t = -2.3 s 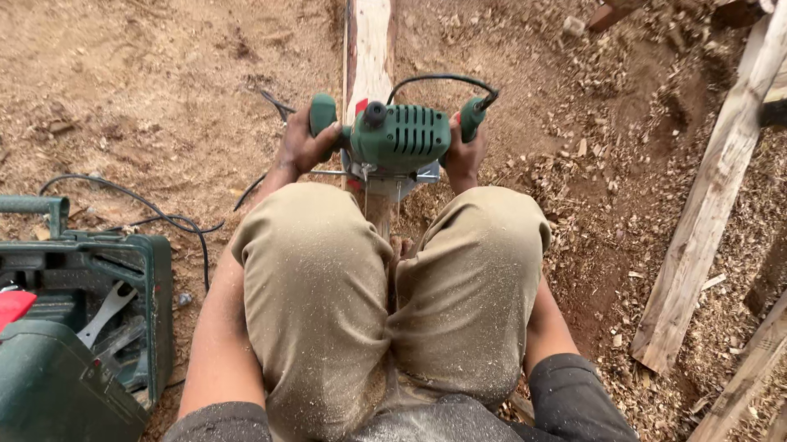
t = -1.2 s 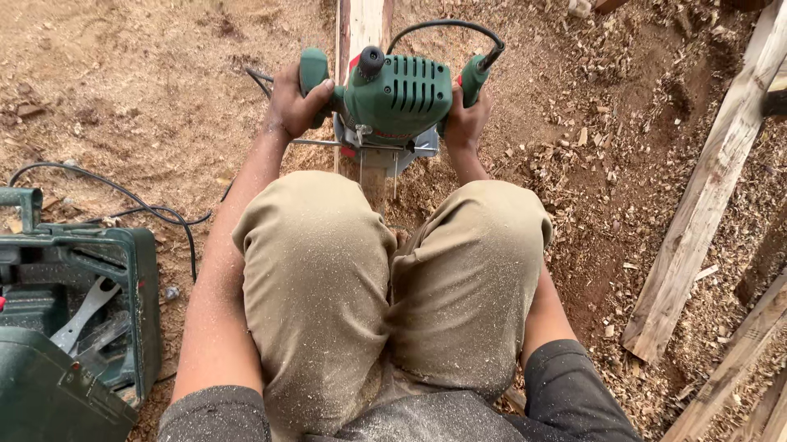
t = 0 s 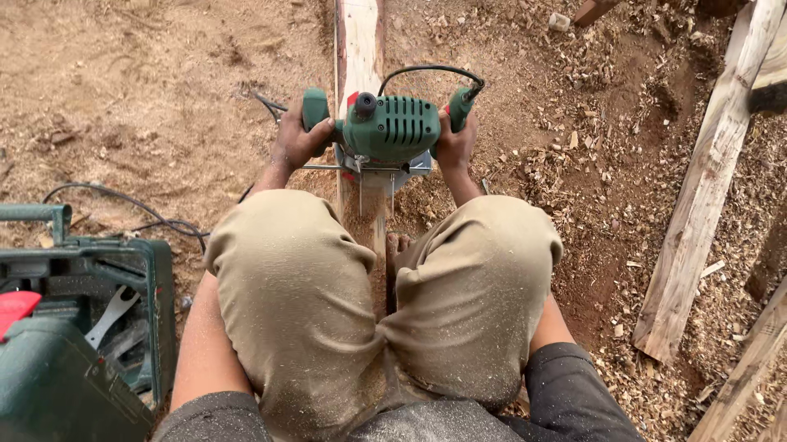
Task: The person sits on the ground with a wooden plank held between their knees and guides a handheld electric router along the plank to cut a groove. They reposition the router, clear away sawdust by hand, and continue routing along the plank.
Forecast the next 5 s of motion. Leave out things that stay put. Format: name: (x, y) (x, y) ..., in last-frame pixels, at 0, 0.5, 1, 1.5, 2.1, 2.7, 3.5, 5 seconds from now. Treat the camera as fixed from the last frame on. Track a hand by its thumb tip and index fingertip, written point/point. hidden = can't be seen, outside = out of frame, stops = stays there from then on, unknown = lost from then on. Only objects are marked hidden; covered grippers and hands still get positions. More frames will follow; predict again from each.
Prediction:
green Bosch electric router: (386, 135) (387, 154) (387, 146) (386, 155) (388, 120) (388, 158) (391, 160) (392, 164)
left hand: (333, 119)/(325, 112) (334, 139)/(324, 139) (330, 130)/(324, 134) (331, 144)/(321, 142) (333, 105)/(323, 95) (333, 141)/(324, 141) (335, 143)/(327, 147) (338, 147)/(328, 147)
right hand: (440, 103)/(444, 106) (439, 125)/(440, 131) (442, 120)/(442, 129) (440, 128)/(443, 131) (442, 92)/(442, 89) (441, 124)/(442, 126) (446, 133)/(445, 135) (451, 130)/(449, 127)

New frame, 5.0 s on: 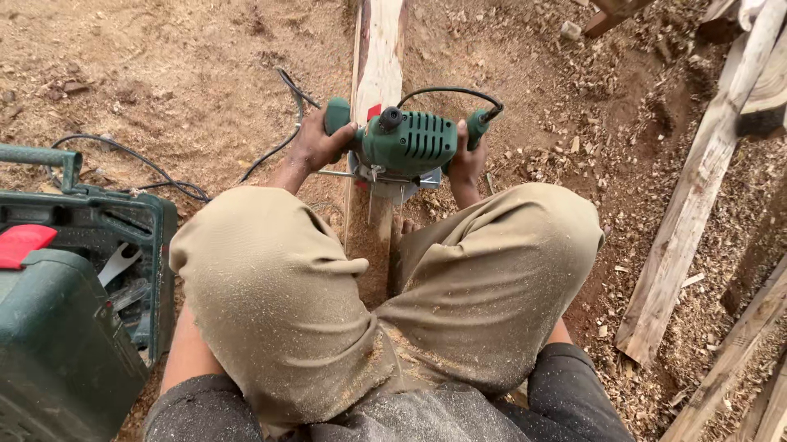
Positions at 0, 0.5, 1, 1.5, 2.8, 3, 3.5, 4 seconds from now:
green Bosch electric router: (403, 147) (407, 128) (408, 140) (405, 146) (407, 106) (406, 108) (403, 151) (406, 116)
left hand: (354, 124)/(342, 125) (351, 104)/(344, 118) (349, 120)/(340, 126) (349, 125)/(339, 131) (354, 82)/(343, 75) (356, 85)/(344, 83) (354, 125)/(342, 135) (353, 87)/(345, 108)
right hand: (464, 119)/(461, 117) (465, 109)/(458, 123) (469, 121)/(460, 132) (467, 128)/(458, 138) (467, 87)/(460, 97) (467, 89)/(461, 101) (464, 128)/(459, 132) (469, 91)/(458, 104)

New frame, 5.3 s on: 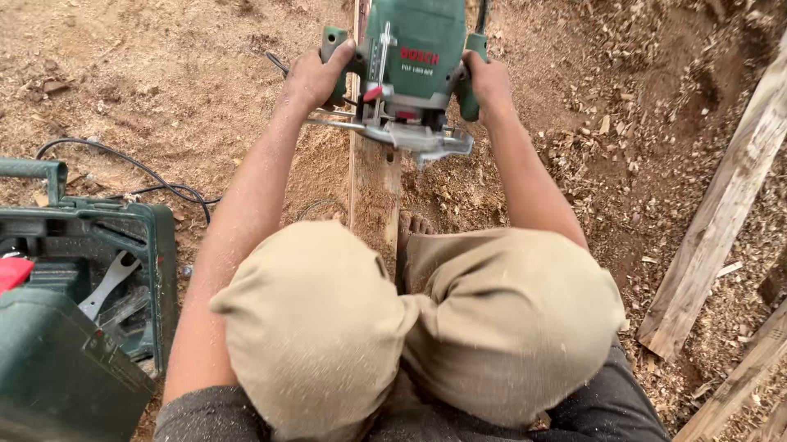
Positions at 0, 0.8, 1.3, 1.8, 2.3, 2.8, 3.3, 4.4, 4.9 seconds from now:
green Bosch electric router: (408, 66) (400, 65) (402, 74) (408, 70) (407, 69) (407, 97) (452, 75) (476, 65) (476, 62)
left hand: (348, 44)/(335, 67) (383, 235)/(375, 185) (376, 222)/(367, 188) (390, 241)/(386, 223) (357, 218)/(355, 216) (338, 79)/(314, 69) (248, 109)/(267, 117) (330, 196)/(335, 198) (331, 199)/(334, 203)
right hand: (466, 49)/(460, 66) (456, 46)/(445, 56) (456, 47)/(444, 60) (459, 48)/(448, 59) (466, 52)/(452, 62) (468, 75)/(471, 73) (507, 63)/(499, 62) (523, 59)/(502, 59) (520, 60)/(500, 58)

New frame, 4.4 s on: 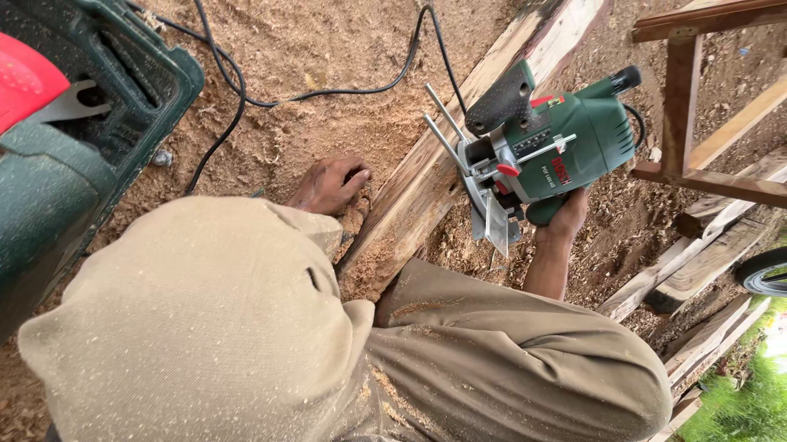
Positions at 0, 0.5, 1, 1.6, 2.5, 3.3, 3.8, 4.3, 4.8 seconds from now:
green Bosch electric router: (547, 152) (549, 150) (549, 150) (530, 151) (527, 154) (510, 149) (471, 166) stops
left hand: (366, 172)/(363, 173) (363, 174)/(358, 178) (361, 176)/(357, 176) (367, 208)/(362, 194) (458, 153)/(468, 148) (404, 131)/(411, 141) (439, 99)/(429, 66) (464, 117)/(446, 97) (460, 119)/(442, 100)
right hand: (586, 180)/(568, 164) (584, 178)/(568, 162) (584, 181)/(568, 164) (569, 182)/(565, 168) (566, 180)/(554, 164) (555, 180)/(566, 170) (535, 188)/(543, 182) (531, 185)/(538, 180) (532, 188)/(534, 183)

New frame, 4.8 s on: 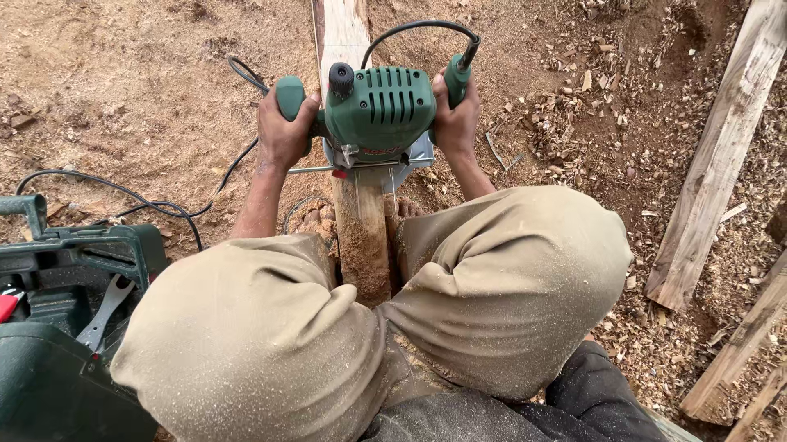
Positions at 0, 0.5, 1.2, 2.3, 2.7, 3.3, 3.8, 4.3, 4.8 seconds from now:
green Bosch electric router: (374, 115) (377, 98) (377, 99) (383, 119) (387, 137) (394, 94) (390, 92) (394, 93) (394, 79)
left hand: (315, 96)/(302, 95) (313, 80)/(299, 85) (314, 81)/(301, 87) (320, 101)/(308, 97) (331, 116)/(314, 99) (327, 78)/(309, 54) (327, 72)/(315, 60) (325, 81)/(318, 75) (322, 73)/(320, 76)
right hand: (435, 79)/(444, 71) (438, 61)/(445, 61) (441, 65)/(446, 61) (447, 82)/(453, 66) (451, 97)/(458, 78) (447, 55)/(454, 42) (438, 51)/(448, 37) (438, 59)/(448, 40) (437, 51)/(445, 38)

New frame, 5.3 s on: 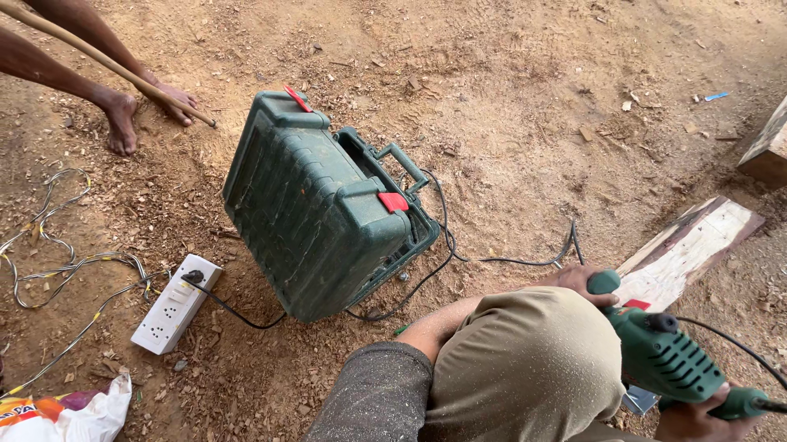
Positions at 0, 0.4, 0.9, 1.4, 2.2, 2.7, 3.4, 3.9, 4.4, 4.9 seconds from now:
green Bosch electric router: (659, 359) (663, 358) (678, 330) (681, 327) (681, 322) (680, 323) (673, 318) (679, 306) stops
left hand: (615, 301)/(606, 295) (617, 301)/(603, 298) (639, 281)/(630, 267) (638, 280)/(629, 272) (641, 279)/(634, 279) (643, 279)/(632, 268) (636, 267)/(615, 247) (587, 314)/(578, 315) (582, 379)/(589, 354) (584, 380)/(588, 352)
right hand: (715, 388)/(723, 390) (723, 386)/(732, 386) (723, 358)/(717, 355) (714, 340)/(715, 335) (702, 332)/(718, 327) (693, 323)/(718, 317) (770, 343)/(745, 343) (776, 328)/(749, 336) (774, 330)/(745, 333) (773, 332)/(751, 337)

